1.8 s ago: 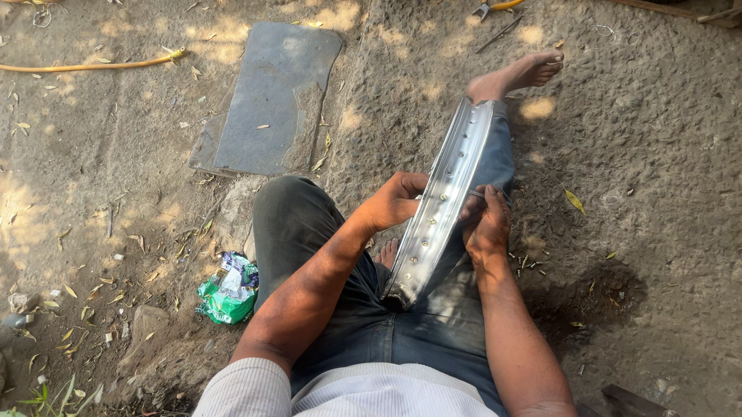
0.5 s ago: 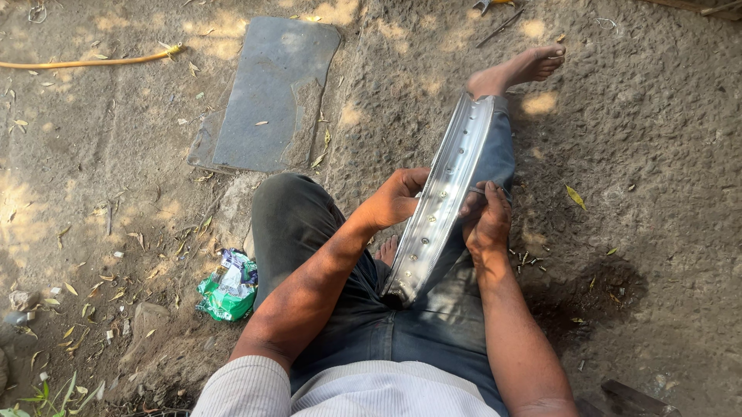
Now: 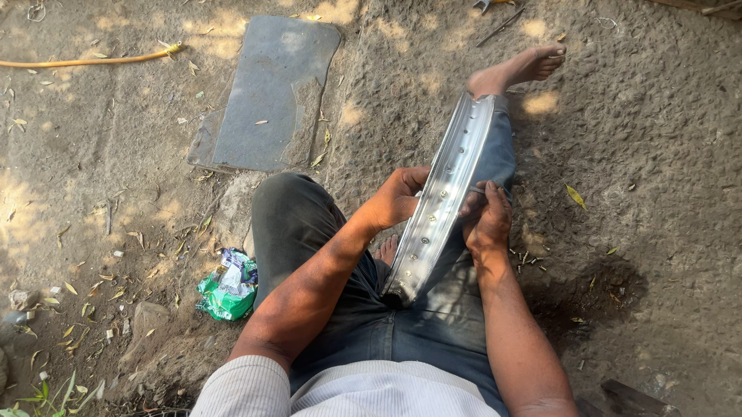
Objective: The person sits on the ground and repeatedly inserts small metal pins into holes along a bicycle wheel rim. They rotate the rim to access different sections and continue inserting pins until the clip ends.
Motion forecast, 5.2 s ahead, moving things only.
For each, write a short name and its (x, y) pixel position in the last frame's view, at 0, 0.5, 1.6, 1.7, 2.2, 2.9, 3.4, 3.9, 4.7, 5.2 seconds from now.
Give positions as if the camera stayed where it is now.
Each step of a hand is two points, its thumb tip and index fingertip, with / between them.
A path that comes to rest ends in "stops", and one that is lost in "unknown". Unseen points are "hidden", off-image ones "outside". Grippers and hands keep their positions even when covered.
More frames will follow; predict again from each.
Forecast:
small metal spoke wrench: (478, 190) (478, 193) (477, 191) (478, 190) (478, 191) (479, 191) (481, 188) (487, 188) (460, 198) (459, 199)
right hand: (490, 182)/(480, 187) (490, 185)/(480, 188) (490, 184)/(480, 188) (491, 184)/(480, 188) (490, 184)/(481, 187) (490, 183)/(482, 188) (486, 183)/(484, 185) (486, 181)/(481, 187) (442, 200)/(450, 189) (443, 196)/(446, 185)

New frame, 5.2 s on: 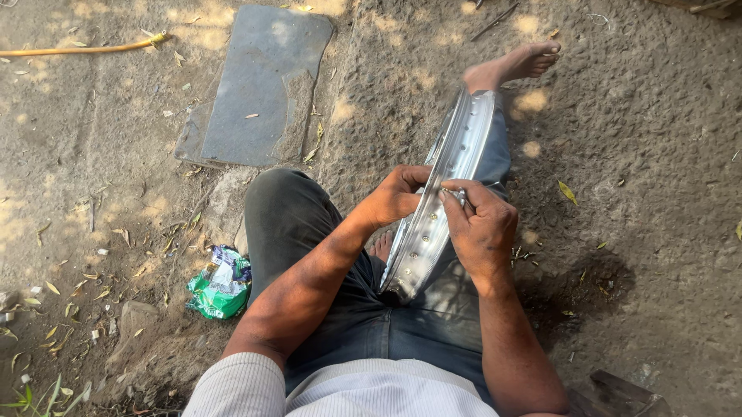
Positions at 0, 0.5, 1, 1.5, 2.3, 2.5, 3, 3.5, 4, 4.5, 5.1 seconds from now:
small metal spoke wrench: (459, 196) (548, 215) hidden hidden (550, 223) (507, 224) (426, 307) hidden hidden hidden hidden
left hand: (442, 201)/(453, 191) (444, 193)/(448, 176) (434, 192)/(429, 195) (435, 210)/(433, 213) (431, 216)/(430, 222) (408, 221)/(437, 212) (428, 223)/(438, 205) (437, 219)/(445, 198) (461, 180)/(452, 165) (453, 180)/(443, 167) (454, 177)/(447, 165)
right hand: (443, 192)/(447, 181) (525, 207)/(527, 199) (502, 262)/(505, 263) (496, 263)/(495, 268) (566, 212)/(550, 213) (523, 210)/(508, 212) (404, 310)/(419, 303) (410, 283)/(412, 279) (421, 265)/(417, 255) (418, 270)/(412, 255) (421, 270)/(412, 250)

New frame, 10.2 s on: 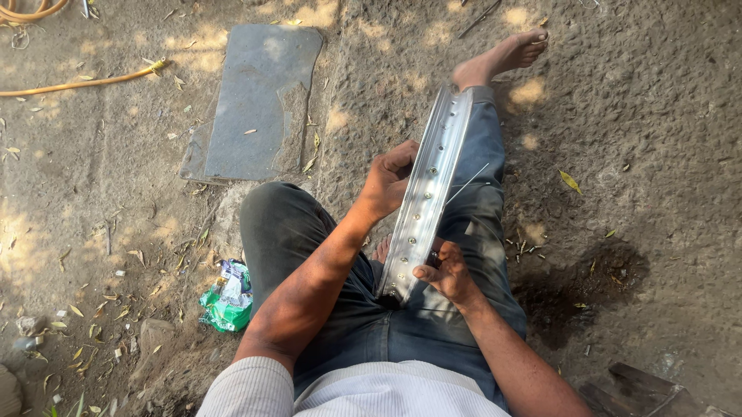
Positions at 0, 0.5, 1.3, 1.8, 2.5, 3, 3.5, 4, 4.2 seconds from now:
left hand: (437, 181)/(438, 163) (438, 177)/(436, 160) (434, 176)/(441, 164) (434, 175)/(431, 165) (433, 180)/(431, 164) (434, 178)/(428, 169) (432, 175)/(432, 170) (430, 179)/(435, 161) (435, 183)/(423, 170)

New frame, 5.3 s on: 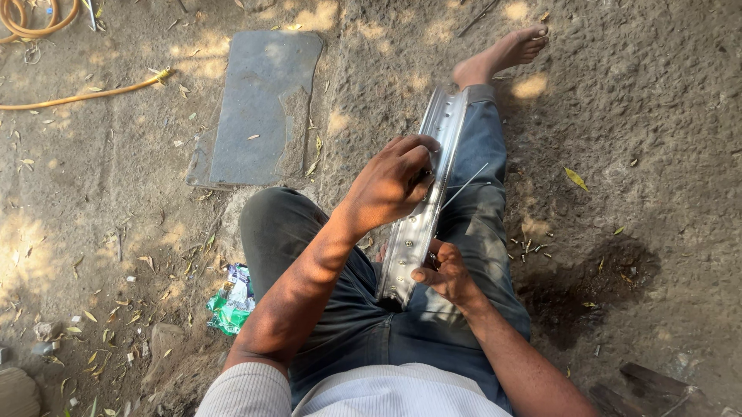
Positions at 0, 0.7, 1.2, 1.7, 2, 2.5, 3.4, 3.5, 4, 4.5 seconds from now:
left hand: (430, 182)/(424, 170) (426, 180)/(431, 169) (433, 182)/(423, 174) (426, 181)/(426, 174) (427, 183)/(426, 175) (426, 182)/(432, 167) (432, 183)/(428, 169) (427, 180)/(422, 169) (458, 258)/(472, 239) (419, 205)/(423, 187)
right hand: (415, 278)/(404, 256) (414, 276)/(403, 257) (413, 278)/(407, 263) (415, 280)/(406, 259) (414, 281)/(400, 253) (417, 278)/(410, 263) (418, 282)/(405, 260) (422, 274)/(416, 254) (478, 237)/(460, 238) (523, 228)/(522, 235)

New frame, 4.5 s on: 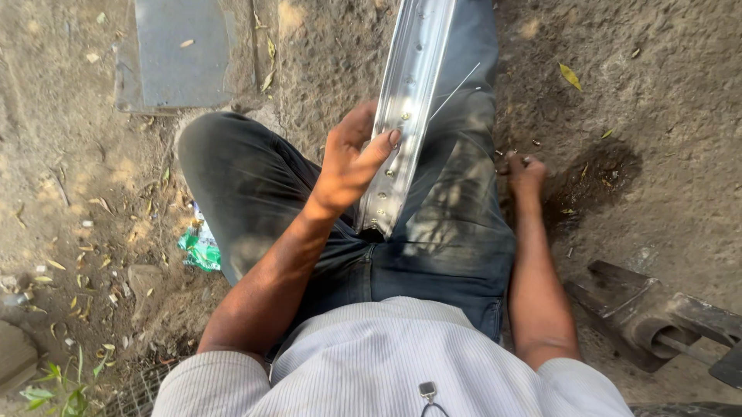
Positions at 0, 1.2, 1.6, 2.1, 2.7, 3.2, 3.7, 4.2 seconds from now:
silver metal wheel rim: (405, 116) (396, 133) (394, 131) (395, 140) (401, 136) (402, 129) stops
small metal spoke wrench: hidden (456, 105) (439, 146) (465, 122) (463, 57) (469, 99) hidden hidden
left hand: (399, 132)/(403, 108) (398, 117)/(409, 121) (398, 118)/(408, 121) (403, 121)/(415, 111) (411, 120)/(420, 120) (411, 116)/(422, 111) (409, 111)/(416, 110) (405, 117)/(417, 119)
right hand: (509, 148)/(507, 156) (456, 94)/(438, 104) (430, 138)/(433, 129) (449, 114)/(447, 112) (438, 64)/(440, 52) (462, 87)/(466, 83) (435, 141)/(433, 135) (426, 146)/(426, 141)

